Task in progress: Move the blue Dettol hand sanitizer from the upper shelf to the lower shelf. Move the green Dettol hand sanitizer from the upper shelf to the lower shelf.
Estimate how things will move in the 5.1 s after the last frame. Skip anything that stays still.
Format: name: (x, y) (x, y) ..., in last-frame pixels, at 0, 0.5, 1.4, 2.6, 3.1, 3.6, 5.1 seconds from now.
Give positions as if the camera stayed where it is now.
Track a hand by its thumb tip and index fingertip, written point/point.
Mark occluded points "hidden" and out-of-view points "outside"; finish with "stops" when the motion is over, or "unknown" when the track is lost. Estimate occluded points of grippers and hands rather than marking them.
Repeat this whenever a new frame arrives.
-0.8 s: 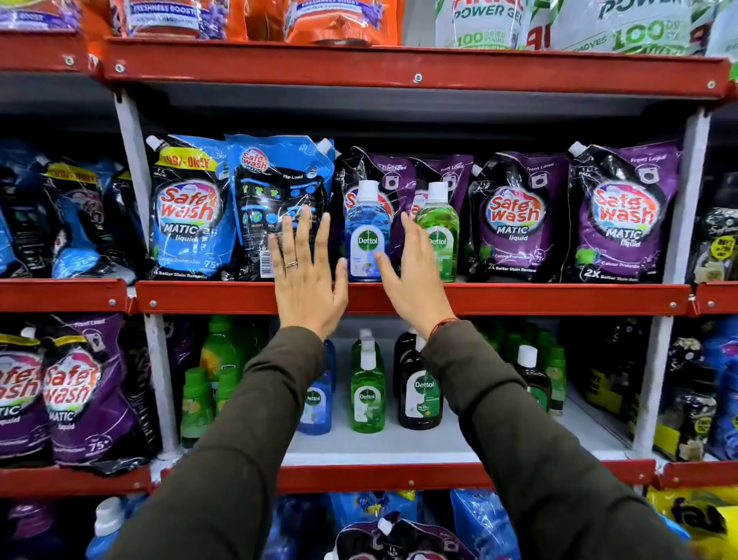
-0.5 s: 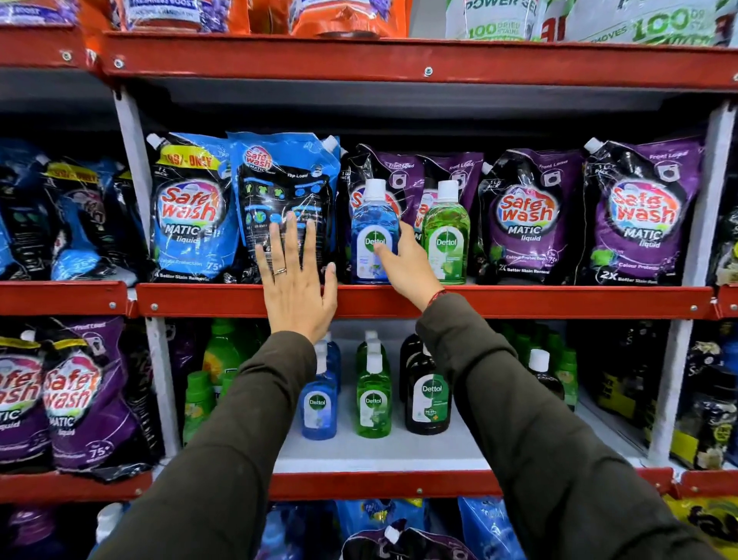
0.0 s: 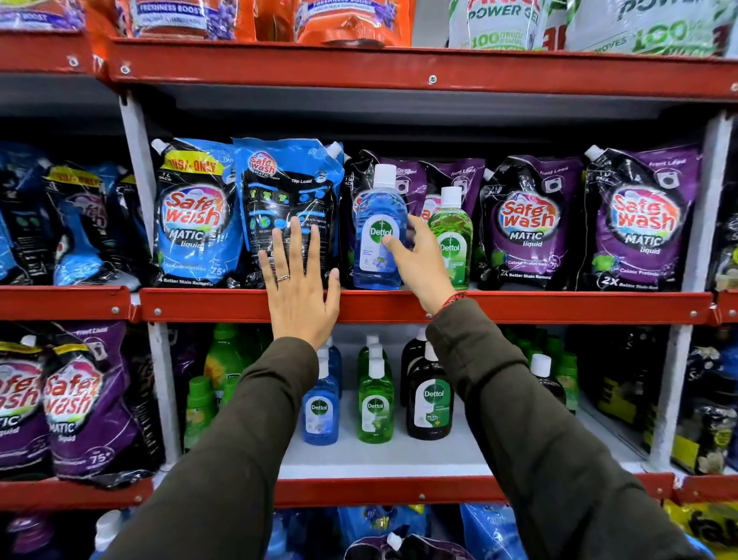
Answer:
blue Dettol bottle: (379, 232) (381, 261) (326, 420) hidden hidden hidden (318, 426)
green Dettol bottle: (451, 241) (451, 241) (451, 241) (451, 241) (451, 241) (448, 241) (384, 419)
left hand: (331, 271)/(309, 229) (328, 304)/(313, 258) (308, 465)/(286, 435) (359, 417)/(337, 374) (404, 309)/(382, 265) (405, 309)/(385, 268) (371, 510)/(357, 463)
right hand: (387, 236)/(403, 215) (386, 264)/(402, 242) (334, 429)/(343, 407) (390, 398)/(394, 374) (455, 262)/(478, 237) (450, 250)/(465, 229) (393, 428)/(402, 403)

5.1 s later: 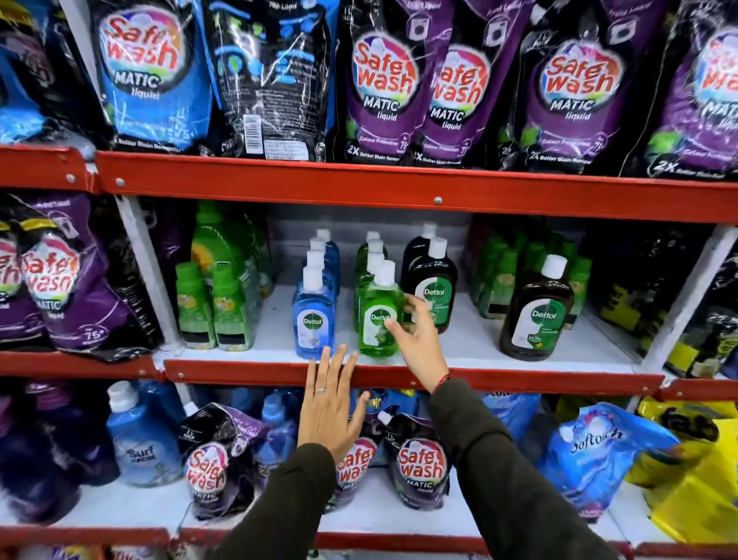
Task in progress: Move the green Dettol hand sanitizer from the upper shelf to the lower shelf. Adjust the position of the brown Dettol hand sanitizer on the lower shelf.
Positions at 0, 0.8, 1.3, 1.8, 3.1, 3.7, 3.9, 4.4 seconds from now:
brown Dettol bottle: (537, 313) (537, 313) (540, 312) (532, 314) (438, 311) stops
left hand: (363, 392)/(351, 352) (362, 392)/(352, 358) (364, 392)/(352, 359) (364, 392)/(352, 359) (439, 344)/(410, 313) (437, 338)/(411, 315) (436, 338)/(407, 316) (358, 324)/(345, 306)
right hand: (389, 321)/(400, 299) (444, 311)/(462, 295) (516, 307)/(558, 304) (522, 313)/(543, 307) (460, 321)/(466, 312) (463, 354)/(458, 331) (457, 352)/(460, 330) (399, 346)/(398, 319)

